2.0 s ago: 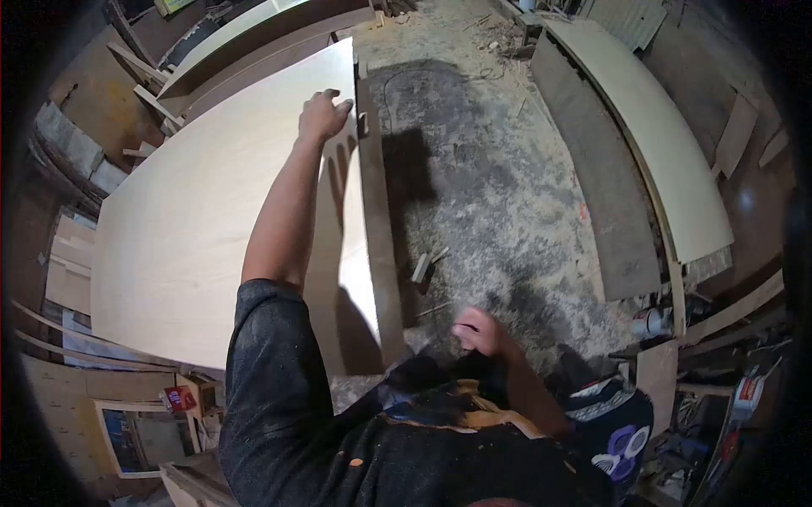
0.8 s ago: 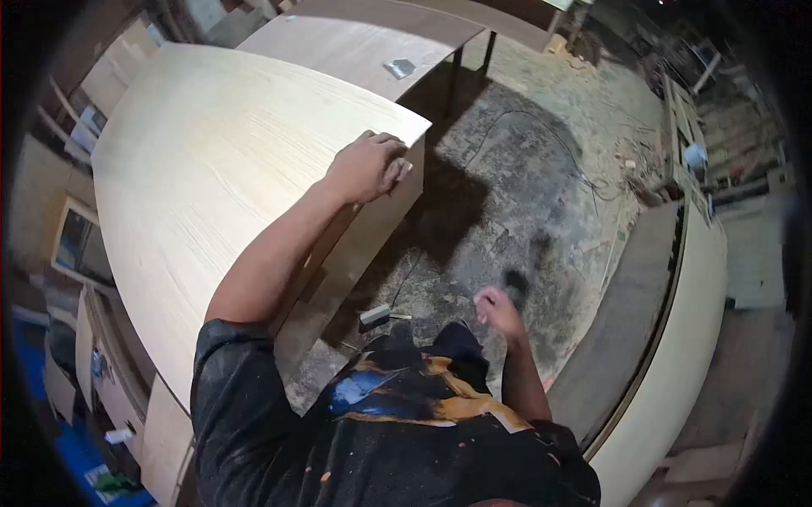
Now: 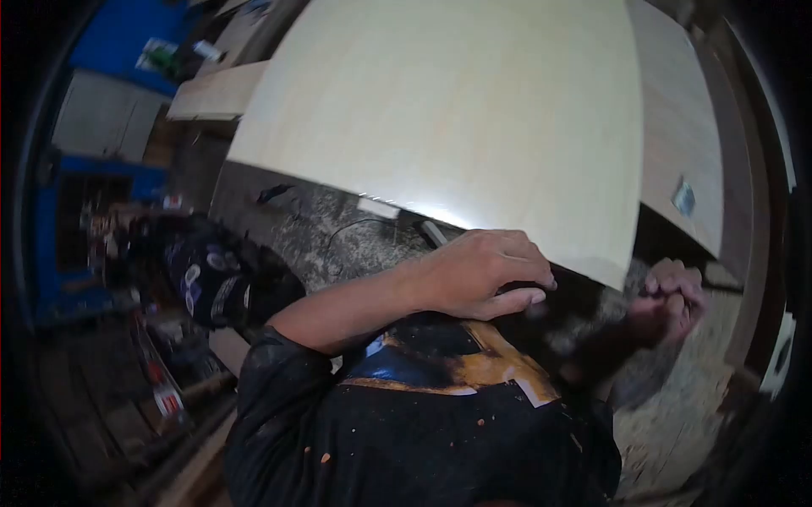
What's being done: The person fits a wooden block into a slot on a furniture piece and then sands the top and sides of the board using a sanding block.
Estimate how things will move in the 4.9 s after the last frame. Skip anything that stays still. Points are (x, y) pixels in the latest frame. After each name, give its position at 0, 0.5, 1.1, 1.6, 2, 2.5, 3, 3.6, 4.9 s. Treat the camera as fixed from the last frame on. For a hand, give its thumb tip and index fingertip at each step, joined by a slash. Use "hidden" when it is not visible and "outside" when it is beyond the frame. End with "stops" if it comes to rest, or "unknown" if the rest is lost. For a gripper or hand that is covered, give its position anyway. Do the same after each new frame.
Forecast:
large pale wood-grain laminate sheet: (450, 95) (450, 95) (450, 95) (450, 95) (450, 95) (450, 95) outside outside outside
left hand: (533, 296)/(546, 281) (262, 303)/(268, 295) (214, 211)/(222, 204) (225, 134)/(235, 131) (248, 67)/(258, 65) outside outside outside outside
right hand: (677, 310)/(685, 286) (243, 222)/(242, 212) (216, 136)/(222, 125) (238, 107)/(245, 96) (218, 81)/(229, 73) outside outside outside outside

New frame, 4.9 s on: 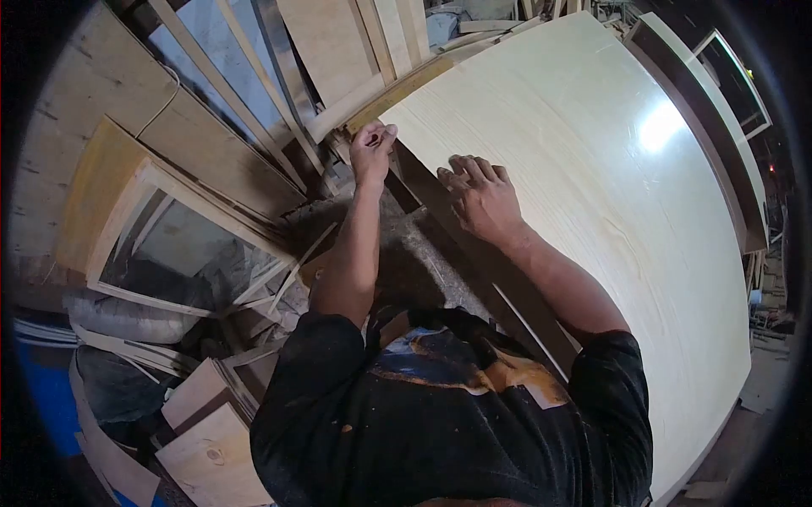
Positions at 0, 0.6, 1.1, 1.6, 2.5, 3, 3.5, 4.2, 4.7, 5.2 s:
large pale wood-grain laminate sheet: (603, 209) (607, 213) (607, 215) (605, 210) (598, 208) (594, 204) (591, 262) (617, 282) (634, 307) (648, 323)
left hand: (396, 127)/(383, 124) (394, 124)/(394, 131) (394, 119)/(393, 128) (391, 119)/(391, 124) (395, 115)/(389, 130) (395, 114)/(388, 130) (375, 113)/(378, 113) (373, 103)/(368, 112) (411, 136)/(382, 120) (454, 141)/(430, 130)
right hand: (454, 202)/(447, 174) (458, 202)/(445, 172) (462, 202)/(444, 169) (458, 205)/(446, 171) (459, 200)/(443, 174) (465, 217)/(454, 187) (592, 365)/(601, 354) (619, 432)/(624, 425) (630, 457)/(638, 451) (638, 473)/(642, 468)

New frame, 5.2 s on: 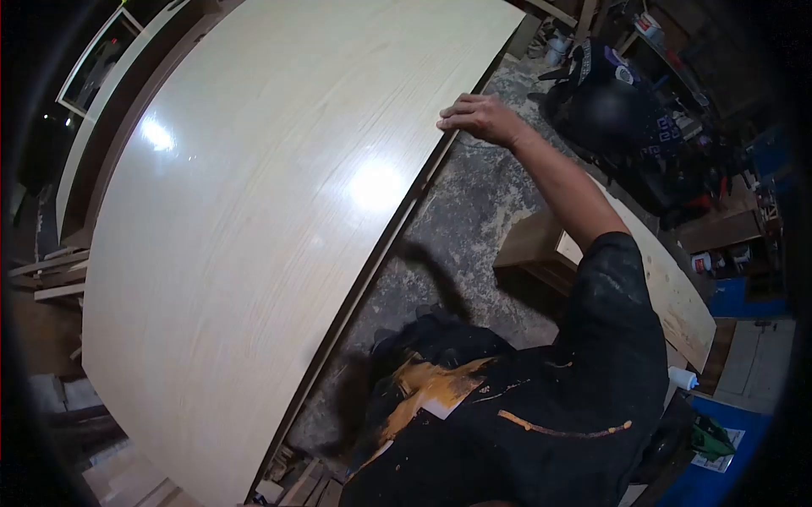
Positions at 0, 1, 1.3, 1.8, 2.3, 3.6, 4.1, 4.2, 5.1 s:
large pale wood-grain laminate sheet: (260, 203) (356, 92) (377, 73) (382, 69) (393, 65) (210, 365) (188, 436) (183, 429) (199, 342)
left hand: (214, 478)/(218, 485) (271, 469)/(277, 474) (262, 461)/(267, 463) (264, 462)/(270, 464) (252, 439)/(248, 454) (261, 423)/(237, 426) (237, 472)/(221, 469) (232, 478)/(218, 475) (220, 502)/(227, 503)
right hand: (457, 123)/(442, 123) (498, 61)/(491, 53) (508, 46)/(504, 37) (515, 40)/(506, 34) (521, 28)/(515, 23) (303, 371)/(284, 375) (250, 467)/(241, 472) (245, 473)/(237, 477) (233, 493)/(223, 492)

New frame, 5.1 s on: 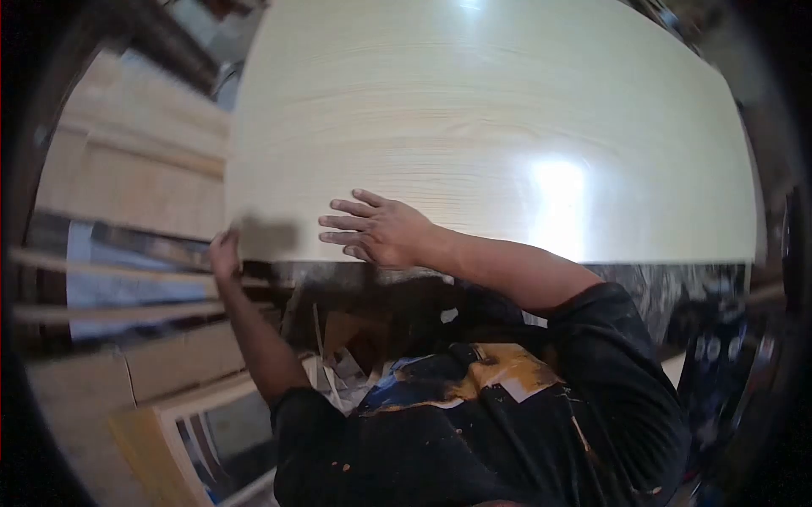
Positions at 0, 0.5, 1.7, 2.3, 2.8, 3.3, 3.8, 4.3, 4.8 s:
large pale wood-grain laminate sheet: (476, 120) (639, 133) (639, 133) (639, 133) (639, 133) (656, 136) (681, 131) (706, 141) (720, 155)
left hand: (233, 225)/(233, 234) (289, 210)/(272, 181) (712, 208)/(716, 191) (750, 205)/(751, 193) (760, 201)/(758, 189) (756, 189)/(755, 182) (756, 184)/(758, 178) stops
right hand: (348, 249)/(324, 231) (606, 209)/(618, 184) (731, 253)/(731, 239) (752, 264)/(753, 256) (757, 238)/(757, 229) (752, 219)/(749, 201) (750, 220)/(748, 206) (748, 212)/(745, 198) (750, 201)/(750, 185)

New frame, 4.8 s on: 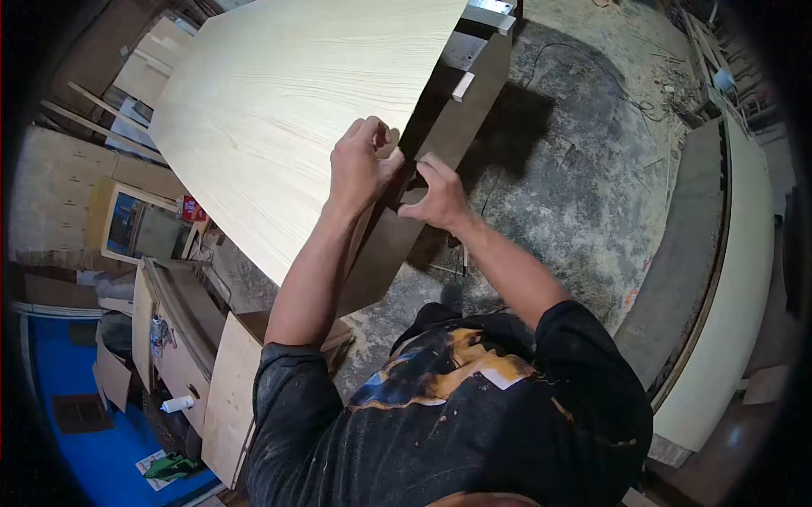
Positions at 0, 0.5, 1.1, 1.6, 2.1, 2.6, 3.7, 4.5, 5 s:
large pale wood-grain laminate sheet: (285, 101) (283, 111) (299, 93) (326, 80) stops
long reddish plywood strip: (409, 185) (459, 170) (455, 167) (579, 218) (713, 302) (710, 330) (756, 355) (759, 292) (762, 269)
left hand: (396, 147)/(380, 139) (399, 151)/(386, 140) (408, 151)/(392, 146) (460, 196)/(462, 201) (701, 294)/(693, 290) (732, 355)/(725, 361) (735, 384)/(729, 392) (665, 215)/(660, 207) (289, 156)/(262, 152)
right hand: (399, 208)/(413, 167) (519, 197)/(524, 151) (476, 203)/(480, 160) (692, 320)/(700, 287) (747, 388)/(760, 356) (739, 409)/(758, 378) (702, 439)/(719, 432) (713, 362)/(714, 366) (653, 272)/(652, 270)

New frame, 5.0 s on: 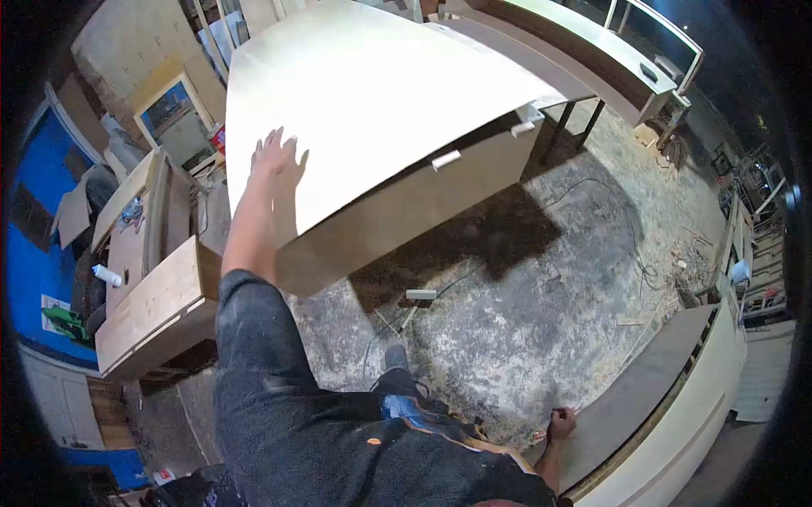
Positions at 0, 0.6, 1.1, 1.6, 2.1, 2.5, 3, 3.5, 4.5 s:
left hand: (301, 145)/(288, 129) (356, 264)/(371, 255) (281, 329)/(290, 329) (231, 275)/(243, 275) (223, 196)/(233, 195) (221, 158)/(228, 161) (213, 120)/(216, 124) (218, 97)/(222, 100) (264, 57)/(274, 47)
right hand: (560, 411)/(560, 409) (412, 209)/(407, 198) (304, 156)/(304, 141) unknown

